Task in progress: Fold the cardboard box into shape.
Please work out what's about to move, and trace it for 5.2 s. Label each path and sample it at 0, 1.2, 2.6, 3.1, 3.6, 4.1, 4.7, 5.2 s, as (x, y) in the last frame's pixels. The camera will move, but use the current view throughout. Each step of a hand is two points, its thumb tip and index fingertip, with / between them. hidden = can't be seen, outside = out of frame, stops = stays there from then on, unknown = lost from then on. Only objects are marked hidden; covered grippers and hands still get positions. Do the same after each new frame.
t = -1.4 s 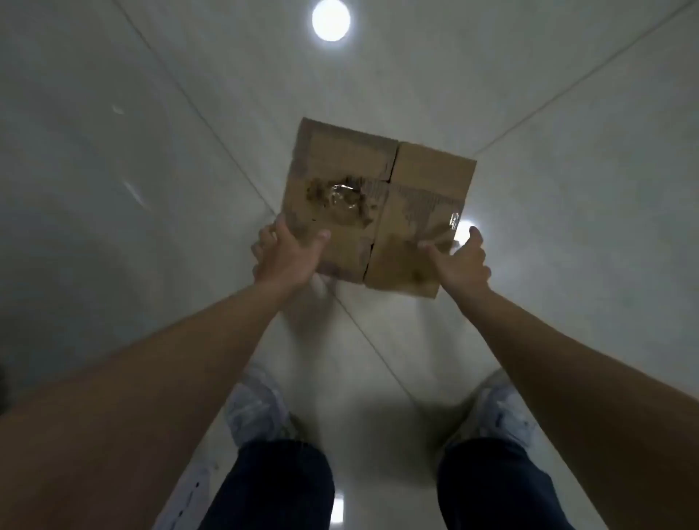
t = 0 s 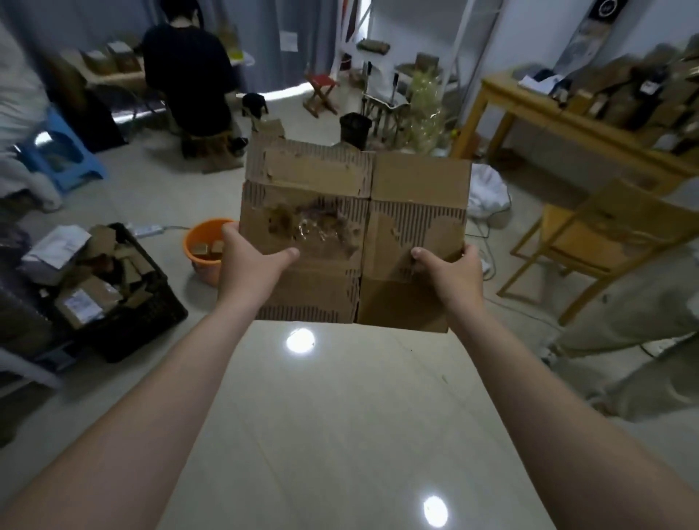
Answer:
brown cardboard box with torn surface: (355, 235) (347, 6) outside outside outside outside outside outside
left hand: (296, 240)/(247, 218) (311, 2)/outside outside outside outside outside outside outside
right hand: (415, 244)/(445, 238) (380, 17)/(403, 20) outside outside outside outside outside outside

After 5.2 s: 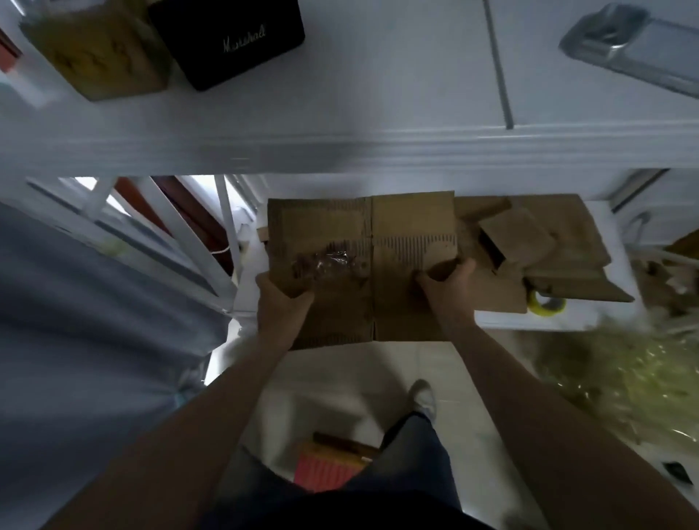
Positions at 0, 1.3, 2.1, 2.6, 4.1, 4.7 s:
brown cardboard box with torn surface: (363, 270) (343, 305) (367, 283) (369, 294) (371, 282) (373, 283)
left hand: (311, 290)/(282, 275) (310, 289)/(297, 275) (346, 271)/(335, 251) (363, 274)/(370, 259) (351, 276)/(321, 251) (358, 273)/(324, 237)
right hand: (417, 274)/(451, 260) (370, 313)/(408, 303) (381, 299)/(402, 270) (387, 288)/(409, 249) (393, 272)/(417, 244) (392, 277)/(414, 246)

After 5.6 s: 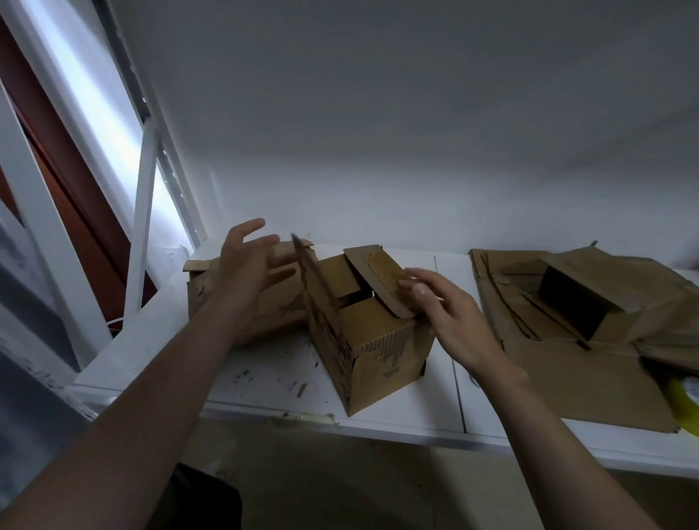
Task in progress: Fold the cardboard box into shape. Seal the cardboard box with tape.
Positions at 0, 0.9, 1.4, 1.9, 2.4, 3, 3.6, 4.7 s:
brown cardboard box with torn surface: (366, 326) (375, 324) (369, 349) (385, 382) (408, 385) (398, 375) stops
yellow tape roll: (685, 402) (685, 402) (685, 402) (685, 402) (685, 402) outside outside (382, 276)
left hand: (276, 243)/(267, 220) (355, 281)/(348, 270) (351, 308)/(331, 272) (363, 354)/(350, 326) (414, 341)/(395, 301) (612, 396)/(589, 343) (645, 422)/(622, 359) (378, 271)/(365, 259)
right hand: (419, 286)/(401, 274) (352, 382)/(380, 305) (408, 403)/(390, 335) (424, 414)/(397, 365) (476, 351)/(479, 326) (687, 445)/(684, 429) outside (414, 283)/(410, 252)

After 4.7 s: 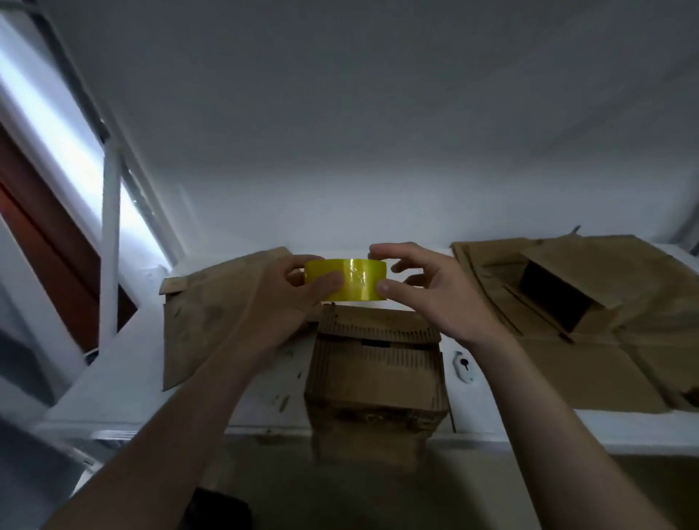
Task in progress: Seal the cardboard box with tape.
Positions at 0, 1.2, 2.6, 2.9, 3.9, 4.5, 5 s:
yellow tape roll: (346, 280) (389, 301) (409, 275) (413, 281) (402, 298) (413, 310) (405, 334)
left hand: (339, 275)/(329, 263) (360, 273)/(364, 238) (358, 285)/(370, 294) (368, 289)/(377, 302) (357, 300)/(358, 328) (342, 302)/(329, 326) (326, 322)/(347, 346)
right hand: (380, 284)/(372, 252) (405, 275)/(394, 251) (416, 283)/(414, 255) (423, 287)/(415, 262) (408, 299)/(395, 279) (434, 315)/(398, 292) (423, 337)/(386, 309)

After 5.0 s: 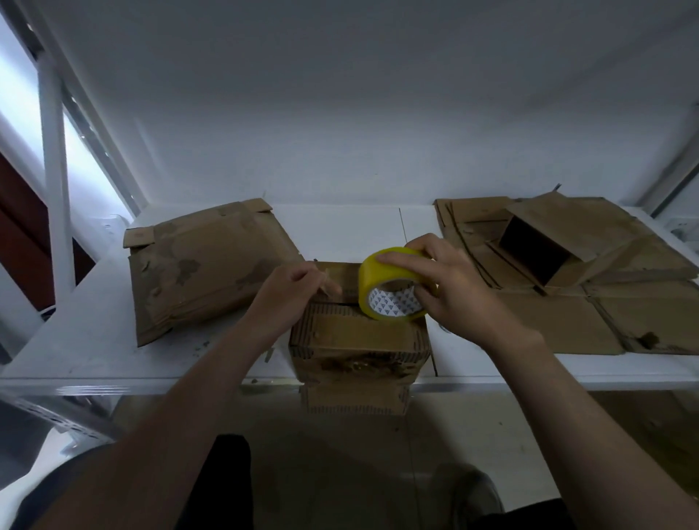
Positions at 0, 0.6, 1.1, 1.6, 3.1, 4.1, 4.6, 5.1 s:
yellow tape roll: (395, 284) (405, 281) (398, 280) (387, 279) (394, 289) (400, 281) (404, 281) (423, 285)
left hand: (317, 271)/(338, 295) (309, 268)/(324, 291) (284, 265)/(299, 288) (265, 273)/(277, 295) (306, 314)/(303, 335) (327, 322)/(321, 273) stops
right hand: (415, 285)/(381, 256) (429, 280)/(385, 254) (429, 284)/(389, 251) (414, 279)/(370, 263) (415, 293)/(370, 276) (415, 278)/(402, 225) (423, 285)/(398, 254) (442, 283)/(399, 267)

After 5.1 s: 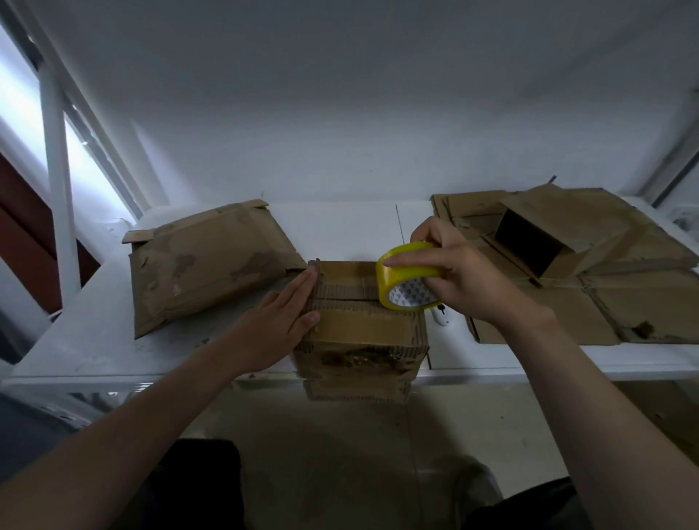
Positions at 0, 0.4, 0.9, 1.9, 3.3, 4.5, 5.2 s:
brown cardboard box with torn surface: (360, 328) (363, 329) (363, 329) (360, 330) (355, 331) (370, 268) (362, 266)
yellow tape roll: (410, 278) (436, 284) (472, 293) (450, 322) (357, 331) stops
small white box cutter: (440, 315) (440, 315) (440, 315) hidden hidden (452, 329) (405, 263)
left hand: (318, 312)/(316, 271) (320, 312)/(317, 271) (323, 316)/(321, 271) (317, 310)/(313, 326) (397, 359)/(410, 305) (323, 283)/(358, 272) (327, 289)/(346, 272)
right hand: (430, 276)/(386, 261) (458, 282)/(404, 276) (487, 287)/(436, 295) (447, 326)/(419, 309) (443, 309)/(438, 303) (455, 322)/(467, 328) (398, 266)/(397, 267)

